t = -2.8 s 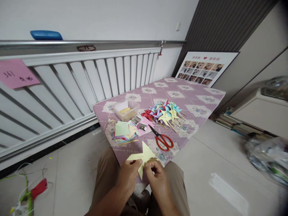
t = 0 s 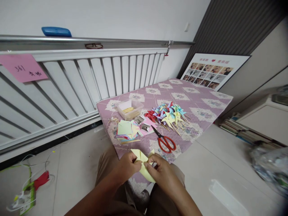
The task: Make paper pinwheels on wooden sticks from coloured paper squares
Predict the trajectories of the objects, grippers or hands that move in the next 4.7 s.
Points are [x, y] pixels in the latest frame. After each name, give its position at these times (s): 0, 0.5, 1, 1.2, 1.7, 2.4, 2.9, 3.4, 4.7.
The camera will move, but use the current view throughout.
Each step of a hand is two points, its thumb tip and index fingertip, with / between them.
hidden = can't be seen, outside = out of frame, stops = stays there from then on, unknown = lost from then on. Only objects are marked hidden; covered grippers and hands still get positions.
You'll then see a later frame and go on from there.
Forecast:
yellow paper pinwheel: [144, 163] [143, 159] [143, 159] [143, 159] [142, 158] [129, 152] [136, 146] [138, 146] hidden
left hand: [140, 163]/[139, 166] [140, 160]/[139, 163] [143, 161]/[144, 162] [143, 162]/[144, 162] [141, 159]/[141, 160] [129, 151]/[129, 152] [136, 145]/[136, 147] [136, 146]/[137, 147] unknown
right hand: [147, 162]/[148, 167] [146, 159]/[150, 146] [146, 159]/[152, 141] [146, 159]/[151, 141] [143, 157]/[148, 142] [147, 152]/[144, 152] [149, 138]/[148, 139] [147, 127]/[147, 129] [144, 127]/[146, 127]

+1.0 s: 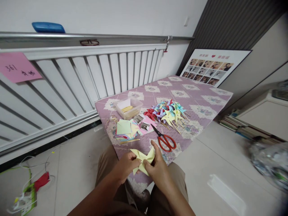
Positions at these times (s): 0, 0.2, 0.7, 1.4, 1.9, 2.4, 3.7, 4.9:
yellow paper pinwheel: [143, 160] [143, 160] [142, 158] [128, 153] [136, 146] [137, 146] hidden [136, 145]
left hand: [142, 162]/[144, 163] [142, 163]/[143, 163] [140, 159]/[140, 160] [128, 151]/[129, 152] [135, 145]/[136, 147] [136, 146]/[137, 147] unknown
right hand: [146, 160]/[151, 141] [146, 160]/[151, 141] [143, 157]/[148, 142] [147, 152]/[144, 151] [149, 137]/[147, 138] [146, 126]/[147, 128] [144, 126]/[146, 126] [150, 146]/[151, 151]

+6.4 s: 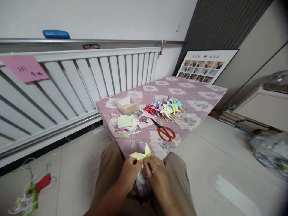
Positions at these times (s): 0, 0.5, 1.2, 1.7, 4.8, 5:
yellow paper pinwheel: [142, 157] [143, 158] [143, 158] [144, 159] [135, 159] [128, 155]
small metal thumbtack: hidden hidden hidden hidden [135, 160] [127, 156]
left hand: [143, 161]/[143, 165] [144, 161]/[145, 166] [144, 160]/[146, 164] [143, 162]/[148, 163] [133, 160]/[136, 160] [128, 156]/[130, 156]

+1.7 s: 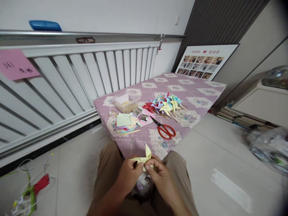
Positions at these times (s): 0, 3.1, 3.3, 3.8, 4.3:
yellow paper pinwheel: [144, 160] [135, 160] [127, 156] [115, 152] [115, 152]
wooden stick: [131, 132] [131, 132] [131, 132] [131, 132] [125, 136]
small metal thumbtack: hidden [134, 161] [126, 156] hidden hidden
left hand: [143, 163]/[148, 163] [133, 161]/[135, 160] [127, 157]/[130, 157] [115, 149]/[117, 148] [114, 149]/[115, 149]

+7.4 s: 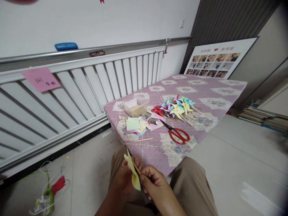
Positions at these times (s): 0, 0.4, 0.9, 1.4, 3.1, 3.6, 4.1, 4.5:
yellow paper pinwheel: [133, 169] [133, 169] [132, 167] [135, 165] [144, 158] [133, 153] [144, 147] [184, 125]
wooden stick: [139, 172] [138, 171] [138, 170] hidden [151, 186] [142, 167] [155, 161] [191, 136]
left hand: [133, 166]/[131, 168] [134, 164]/[130, 169] [136, 162]/[130, 168] [134, 161]/[135, 161] [143, 157]/[145, 155] unknown
right hand: [137, 172]/[142, 180] [137, 173]/[142, 181] [140, 173]/[142, 182] [140, 172]/[142, 180] [145, 166]/[146, 172] [143, 171]/[148, 177] [159, 167]/[159, 171] [191, 139]/[191, 144]

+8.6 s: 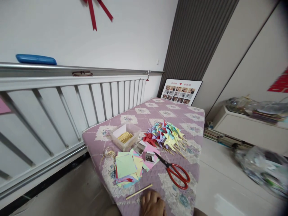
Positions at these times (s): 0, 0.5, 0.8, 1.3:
left hand: [166, 215]/[170, 207] [165, 214]/[170, 208] [163, 213]/[166, 211] [127, 181]/[131, 178]

